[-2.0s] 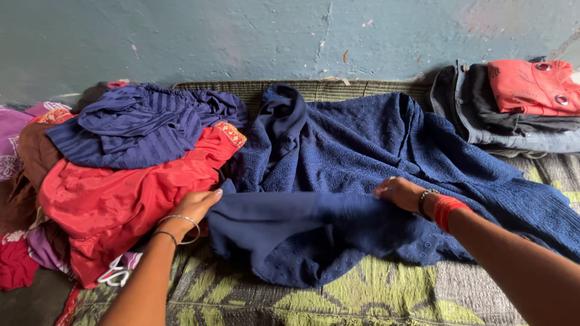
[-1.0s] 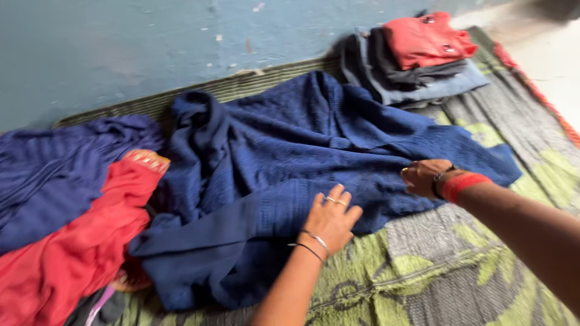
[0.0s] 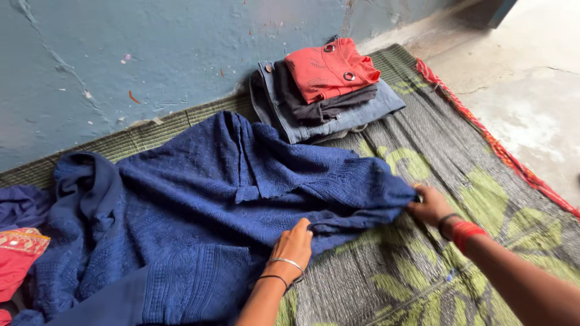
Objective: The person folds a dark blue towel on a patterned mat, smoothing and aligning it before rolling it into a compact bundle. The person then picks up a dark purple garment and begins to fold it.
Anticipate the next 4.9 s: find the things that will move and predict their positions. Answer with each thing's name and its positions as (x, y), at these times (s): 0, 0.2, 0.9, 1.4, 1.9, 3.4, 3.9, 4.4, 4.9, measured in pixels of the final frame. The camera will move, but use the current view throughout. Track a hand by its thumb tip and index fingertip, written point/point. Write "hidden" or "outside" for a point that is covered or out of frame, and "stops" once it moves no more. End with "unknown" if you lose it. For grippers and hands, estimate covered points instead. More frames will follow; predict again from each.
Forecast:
dark blue embroidered garment: (199, 217) (198, 219) (223, 226) (228, 234) (239, 232) (233, 225) (232, 232) (238, 227) (241, 222)
left hand: (309, 230)/(306, 224) (312, 217)/(308, 221) (332, 287)/(327, 260) (299, 282)/(290, 269) outside/(60, 324) outside/(77, 324) outside (100, 301)/(104, 306) outside
right hand: (400, 202)/(403, 190) (409, 172)/(409, 175) (376, 253)/(364, 221) (369, 212)/(369, 208) (236, 269)/(223, 225) (281, 243)/(294, 227) (267, 290)/(259, 268) (278, 217)/(278, 218) (298, 237)/(315, 228)

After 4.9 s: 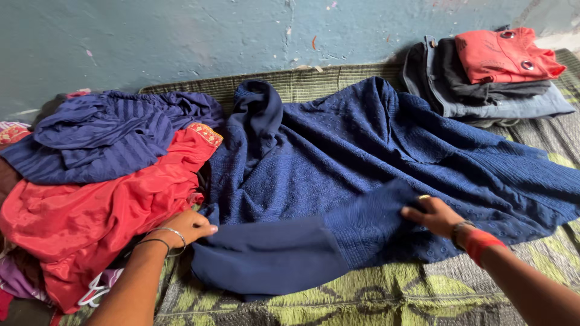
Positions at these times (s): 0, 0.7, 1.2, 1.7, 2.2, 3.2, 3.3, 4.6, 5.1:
dark blue embroidered garment: (362, 181) (362, 180) (357, 181) (355, 190) (350, 185) (342, 181) (336, 177) (328, 161) (328, 161)
stack of folded clothes with coral top: (488, 75) (488, 75) (488, 75) (488, 75) (488, 75) (488, 75) (488, 75) (468, 99) (494, 91)
left hand: (217, 231)/(200, 234) (261, 206)/(255, 189) (320, 242)/(310, 202) (238, 190)/(232, 173) (247, 186)/(234, 173) (334, 160)/(333, 144) (334, 163)/(333, 145) (442, 114)/(400, 99) (403, 110)/(395, 85)
right hand: (404, 214)/(420, 213) (393, 216)/(402, 191) (346, 225)/(354, 190) (301, 201)/(304, 171) (332, 183)/(338, 172) (389, 132)/(394, 128) (375, 138)/(385, 123) (489, 117)/(484, 132) (508, 101)/(548, 100)

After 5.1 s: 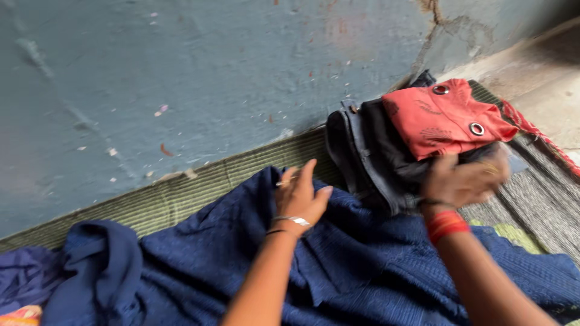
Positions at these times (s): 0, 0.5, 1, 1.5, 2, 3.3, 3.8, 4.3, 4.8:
dark blue embroidered garment: (254, 276) (266, 300) (261, 302) (264, 291) (282, 273) (286, 281) (279, 276) (293, 267) (307, 267)
left hand: (330, 189)/(313, 160) (307, 259)/(302, 261) (319, 263)/(317, 268) (326, 252)/(320, 255) (352, 199)/(342, 169) (134, 255)/(129, 256) outside (110, 289)/(112, 268) (123, 276)/(133, 280)
right hand: (448, 157)/(493, 153) (325, 267)/(337, 249) (340, 261)/(339, 254) (333, 277)/(330, 247) (418, 127)/(415, 129) (211, 322)/(187, 272) (201, 273)/(204, 245) (88, 277)/(109, 253) (154, 288)/(139, 295)

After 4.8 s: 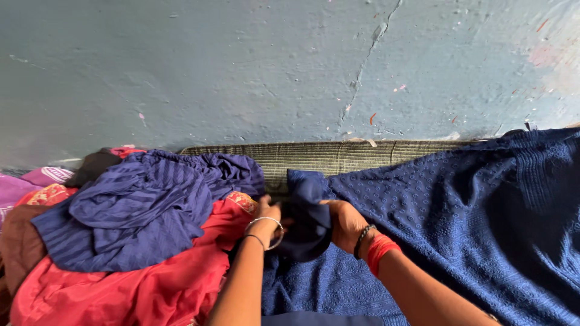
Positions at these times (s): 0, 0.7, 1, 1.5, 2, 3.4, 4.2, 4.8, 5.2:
dark blue embroidered garment: (426, 240) (424, 238) (432, 240) (430, 246) (425, 254) (399, 244) (399, 245) (408, 248) (405, 233)
left hand: (277, 195)/(276, 202) (280, 146)/(284, 135) (298, 170)/(309, 152) (295, 232)/(285, 203) (285, 235)/(259, 215) (202, 189)/(194, 188) (206, 186)/(198, 190) (289, 193)/(278, 171) (327, 233)/(315, 203)
right hand: (322, 205)/(311, 205) (324, 154)/(318, 161) (346, 130)/(342, 130) (423, 123)/(422, 117) (439, 145)/(443, 136) (434, 147)/(440, 154) (464, 134)/(462, 146) (464, 170)/(469, 161) (398, 213)/(396, 188)

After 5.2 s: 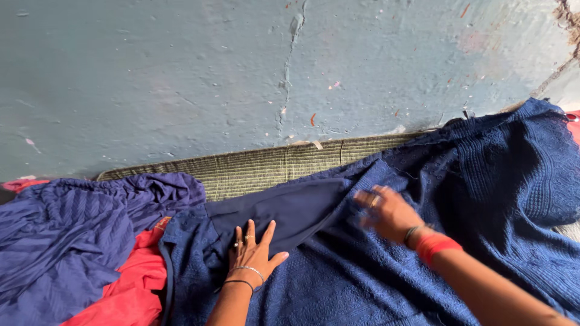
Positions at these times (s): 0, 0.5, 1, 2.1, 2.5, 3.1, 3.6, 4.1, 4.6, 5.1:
dark blue embroidered garment: (367, 245) (367, 241) (368, 229) (379, 253) (386, 279) (394, 307) (398, 315) (389, 302) (387, 296) (381, 290)
left hand: (286, 255)/(272, 222) (288, 212)/(285, 191) (301, 211)/(292, 182) (287, 220)/(295, 207) (270, 242)/(277, 235) (241, 297)/(256, 277) (241, 299)/(247, 265) (268, 319)/(251, 273) outside/(438, 280) outside/(543, 312)
right hand: (360, 222)/(355, 196) (410, 192)/(409, 174) (443, 162)/(438, 125) (431, 193)/(422, 181) (500, 205)/(480, 187) (557, 267)/(542, 247) (497, 265)/(484, 235) (492, 304)/(478, 259) outside outside

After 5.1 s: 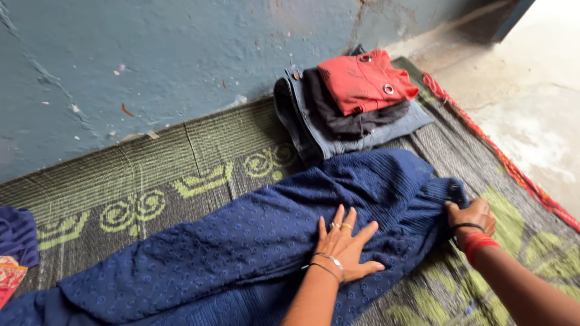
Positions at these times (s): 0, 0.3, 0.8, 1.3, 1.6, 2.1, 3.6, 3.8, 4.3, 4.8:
dark blue embroidered garment: (267, 254) (256, 259) (247, 259) (258, 252) (264, 237) (256, 233) (258, 254) (247, 254) (237, 245) (219, 259)
left hand: (381, 270)/(375, 224) (334, 311)/(324, 260) (283, 313)/(286, 291) outside (133, 318)/(137, 313) (144, 273)/(130, 248) outside outside (43, 317)/(46, 315) (36, 311)/(24, 306)
right hand: (445, 202)/(469, 208) (392, 274)/(393, 241) (372, 234)/(370, 227) (422, 204)/(404, 189) (409, 172)/(392, 166) (337, 196)/(329, 167) (228, 247)/(216, 232) (230, 218)/(229, 212) (210, 204)/(241, 200) (167, 259)/(162, 232)

